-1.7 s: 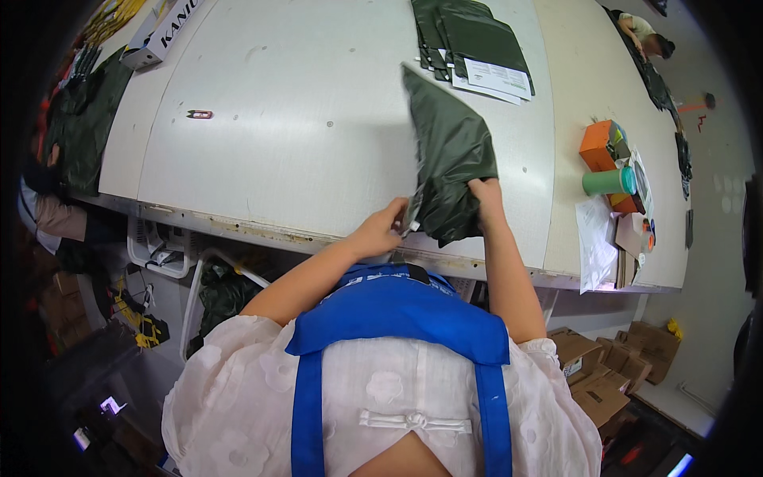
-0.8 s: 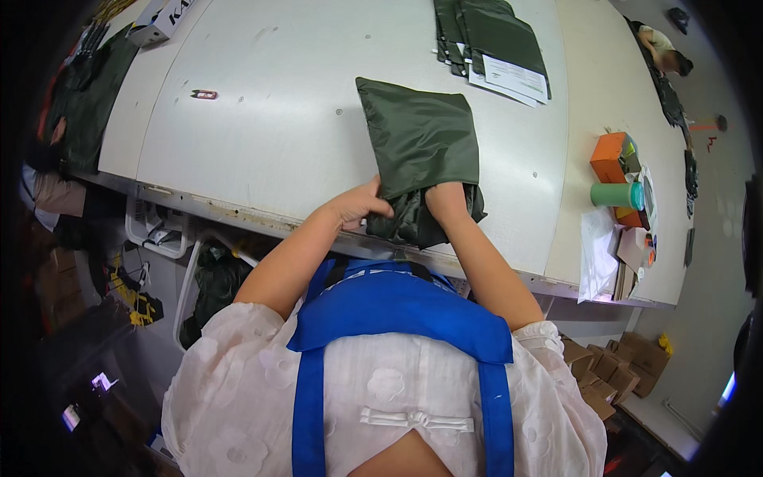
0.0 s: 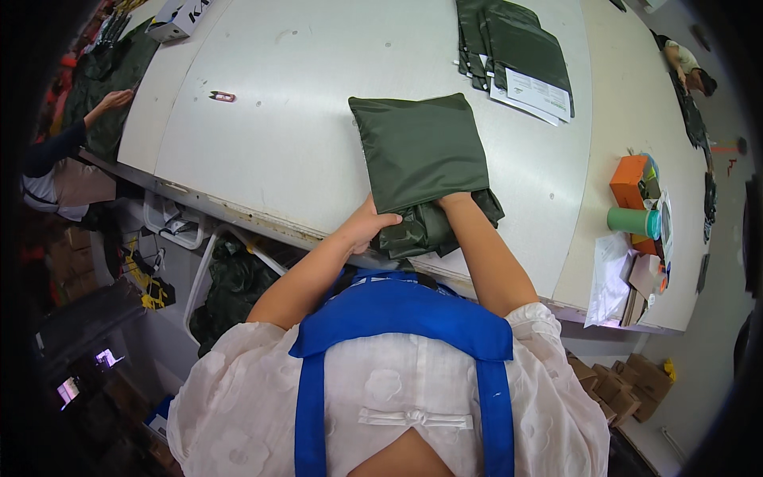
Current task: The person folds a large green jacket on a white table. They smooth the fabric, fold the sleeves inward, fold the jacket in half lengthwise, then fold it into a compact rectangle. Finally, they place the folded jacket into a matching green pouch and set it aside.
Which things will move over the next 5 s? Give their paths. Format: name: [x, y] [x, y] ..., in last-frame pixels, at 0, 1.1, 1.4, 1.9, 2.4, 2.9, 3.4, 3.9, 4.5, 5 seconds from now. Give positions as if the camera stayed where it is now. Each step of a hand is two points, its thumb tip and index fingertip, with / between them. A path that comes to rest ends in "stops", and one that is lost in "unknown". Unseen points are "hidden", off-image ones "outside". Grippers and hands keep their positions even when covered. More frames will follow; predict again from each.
green pouch with printed label: [423, 149] [433, 174] [435, 165] [424, 169] [435, 197] [473, 209] [466, 244] [473, 241] [480, 250] [484, 258]
green jacket: [423, 229] [423, 249] [424, 244] [423, 247] [423, 268] [404, 206] [427, 219] [432, 217] [442, 227] [442, 231]
left hand: [400, 219]/[391, 184] [397, 218]/[380, 190] [412, 236]/[416, 202] [392, 252]/[398, 203] [390, 265]/[386, 218] [401, 167]/[402, 154] [417, 196]/[417, 188] [425, 190]/[422, 182] [438, 199]/[446, 202] [434, 206]/[433, 200]
right hand: [416, 167]/[425, 140] [431, 181]/[441, 158] [412, 184]/[420, 162] [447, 235]/[451, 212] [459, 253]/[467, 241] [435, 266]/[436, 258] [455, 187]/[451, 155] [456, 193]/[458, 166] [470, 190]/[467, 176] [482, 199]/[477, 182]

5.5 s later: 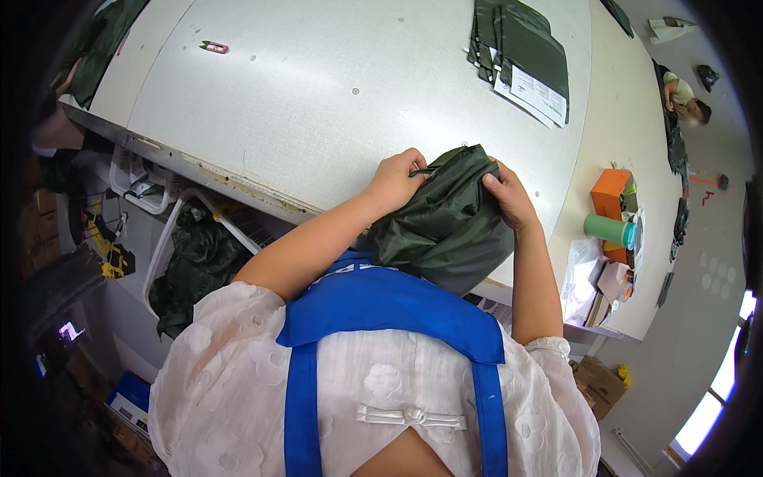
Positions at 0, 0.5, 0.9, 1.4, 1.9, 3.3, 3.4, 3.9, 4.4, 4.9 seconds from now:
green pouch with printed label: [469, 247] [464, 250] [466, 250] [466, 249] [465, 251] [455, 218] [453, 216] [476, 192] [476, 191] [483, 184]
green jacket: [432, 209] [422, 212] [424, 212] [424, 210] [426, 214] [408, 204] [406, 201] [422, 182] [427, 183] [438, 169]
left hand: [425, 175]/[422, 171] [417, 178]/[420, 178] [417, 174]/[417, 179] [419, 181]/[428, 165] [413, 179]/[420, 171] [409, 162]/[409, 158] [390, 162]/[389, 156] [405, 150]/[407, 140] [400, 193]/[407, 186] [395, 198]/[399, 181]
right hand: [479, 177]/[472, 162] [460, 188]/[460, 178] [469, 187]/[463, 173] [469, 193]/[467, 174] [474, 203]/[472, 176] [449, 150]/[460, 143] [446, 154]/[458, 144] [411, 219]/[422, 193] [411, 224]/[434, 190] [442, 191]/[458, 180]

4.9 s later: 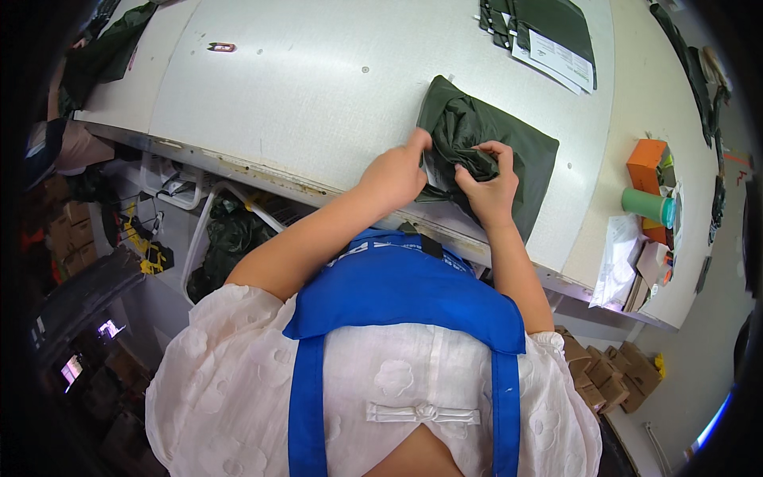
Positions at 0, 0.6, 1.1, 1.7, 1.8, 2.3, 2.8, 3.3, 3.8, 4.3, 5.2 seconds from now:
green pouch with printed label: [507, 155] [488, 154] [481, 157] [477, 151] [472, 151] [461, 170] [480, 176] [469, 174] [468, 170] [484, 179] [489, 166]
green jacket: [457, 141] [440, 150] [433, 139] [417, 143] [418, 147] [422, 152] hidden hidden hidden hidden hidden
left hand: [415, 174]/[419, 157] [421, 184]/[423, 179] [406, 192]/[408, 189] [400, 154]/[392, 146] [405, 152]/[398, 147] [408, 168]/[400, 161] [451, 174]/[448, 169] [421, 146]/[417, 139] [432, 155]/[427, 146] [442, 147]/[443, 142] [424, 192]/[419, 189]
right hand: [463, 165]/[479, 152] [444, 178]/[434, 160] [414, 186]/[423, 162] [407, 183]/[417, 126] [409, 188]/[417, 131] [427, 191]/[439, 142] [431, 183]/[446, 150] [421, 187]/[438, 155] [448, 162]/[456, 136] [421, 217]/[421, 213] [459, 163]/[462, 163]

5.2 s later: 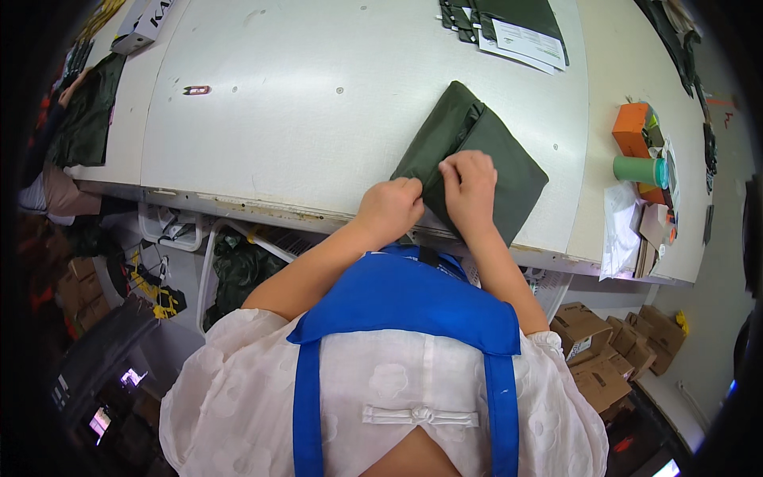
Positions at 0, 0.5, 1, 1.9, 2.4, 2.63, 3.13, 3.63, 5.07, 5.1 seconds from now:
green pouch with printed label: [475, 165] [458, 182] [474, 188] [533, 336] hidden hidden hidden hidden hidden hidden
green jacket: hidden hidden hidden hidden hidden hidden [247, 245] [238, 272] [365, 22] [365, 22]
left hand: [417, 201]/[410, 199] [400, 224]/[394, 221] [432, 195]/[431, 164] [493, 335]/[510, 319] [383, 298]/[383, 278] [339, 287]/[333, 273] [249, 246]/[241, 268] [262, 286]/[267, 275] outside [294, 10]/[285, 11]
right hand: [445, 167]/[447, 168] [462, 123]/[464, 126] [441, 188]/[477, 174] [534, 377]/[527, 382] [491, 299]/[495, 293] [433, 271]/[434, 256] [286, 184]/[276, 154] [257, 254]/[251, 230] [456, 51]/[480, 53] [452, 58]/[479, 57]

